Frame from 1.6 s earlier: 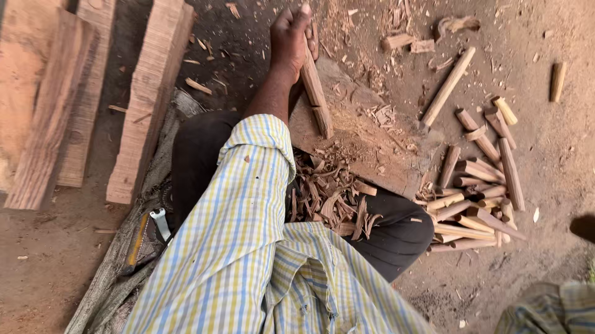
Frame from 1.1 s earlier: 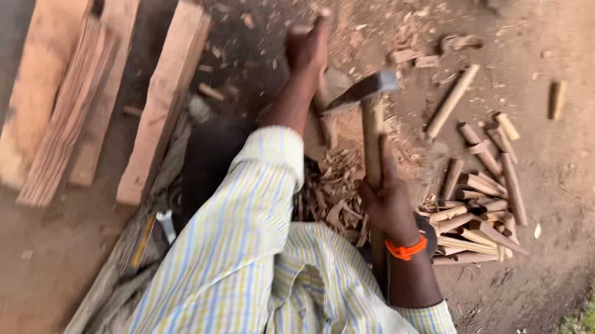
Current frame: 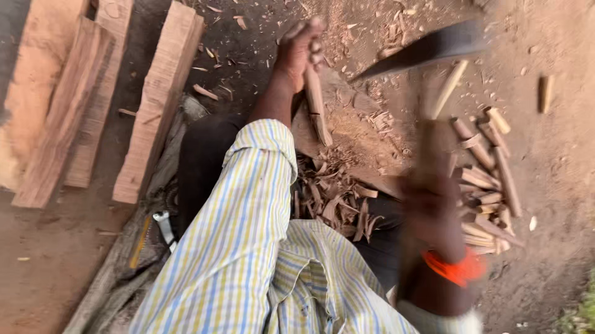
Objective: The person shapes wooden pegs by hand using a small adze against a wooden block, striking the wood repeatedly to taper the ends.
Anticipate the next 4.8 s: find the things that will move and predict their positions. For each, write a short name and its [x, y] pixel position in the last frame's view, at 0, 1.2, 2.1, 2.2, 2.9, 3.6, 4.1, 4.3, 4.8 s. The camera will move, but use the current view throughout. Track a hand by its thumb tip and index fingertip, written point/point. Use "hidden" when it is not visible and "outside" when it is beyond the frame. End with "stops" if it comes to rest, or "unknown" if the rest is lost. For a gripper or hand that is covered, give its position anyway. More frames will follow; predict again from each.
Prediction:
wooden-handled adze: [431, 130] [567, 275] [579, 142] [543, 275] [421, 138] [520, 174] [425, 184] [431, 180] [551, 162]
reddish wooden peg: [314, 91] [323, 84] [317, 82] [316, 80] [342, 75] [334, 76] [329, 77] [314, 71] [315, 75]
left hand: [321, 18]/[323, 26] [324, 22]/[321, 25] [324, 18]/[318, 27] [324, 13]/[317, 24] [353, 9]/[349, 14] [398, 71]/[377, 84] [340, 49]/[333, 18] [320, 36]/[310, 16] [320, 30]/[315, 31]
right hand: [383, 178]/[414, 126] [382, 207]/[394, 174] [394, 204]/[410, 175] [391, 203]/[409, 171] [395, 188]/[434, 139] [460, 218]/[548, 188] [403, 215]/[443, 187] [406, 209]/[450, 177] [473, 219]/[566, 190]

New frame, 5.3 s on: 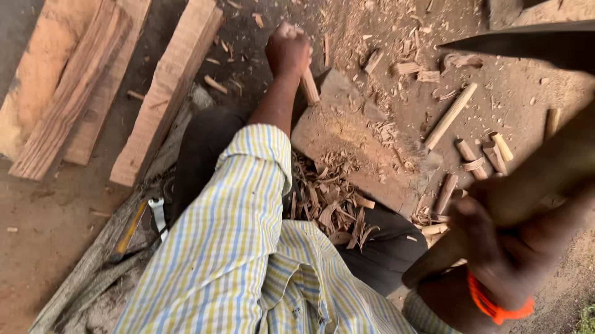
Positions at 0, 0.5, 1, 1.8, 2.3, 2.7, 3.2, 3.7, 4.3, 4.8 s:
wooden-handled adze: [549, 162] [355, 124] [485, 126] [366, 128] [460, 139] [482, 134] [444, 128] [393, 118] [417, 119] [371, 114]
left hand: [299, 32]/[292, 26] [301, 36]/[299, 36] [314, 41]/[305, 41] [311, 44]/[302, 35] [311, 40]/[302, 32] [313, 41]/[293, 31] [315, 35]/[286, 22] [319, 38]/[298, 32] [310, 39]/[300, 28] [316, 41]/[288, 18]
right hand: [471, 209]/[505, 184] [353, 175]/[365, 127] [435, 184]/[488, 138] [369, 176]/[377, 137] [402, 180]/[453, 158] [436, 190]/[502, 142] [411, 188]/[452, 140] [378, 168]/[403, 117] [399, 174]/[421, 127] [359, 161]/[383, 111]

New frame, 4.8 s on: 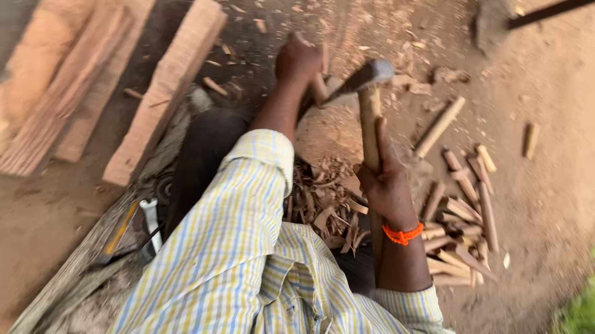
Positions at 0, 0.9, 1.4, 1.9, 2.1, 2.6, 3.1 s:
wooden-handled adze: [371, 125] [447, 145] [493, 148] [471, 145] [359, 135] stops
left hand: [318, 53]/[292, 30] [312, 60]/[294, 39] [307, 54]/[305, 54] stops
right hand: [358, 171]/[383, 124] [405, 192]/[451, 147] [435, 205]/[508, 168] [418, 198]/[480, 159] [355, 180]/[367, 132] [359, 179]/[365, 140] [356, 174]/[379, 126]

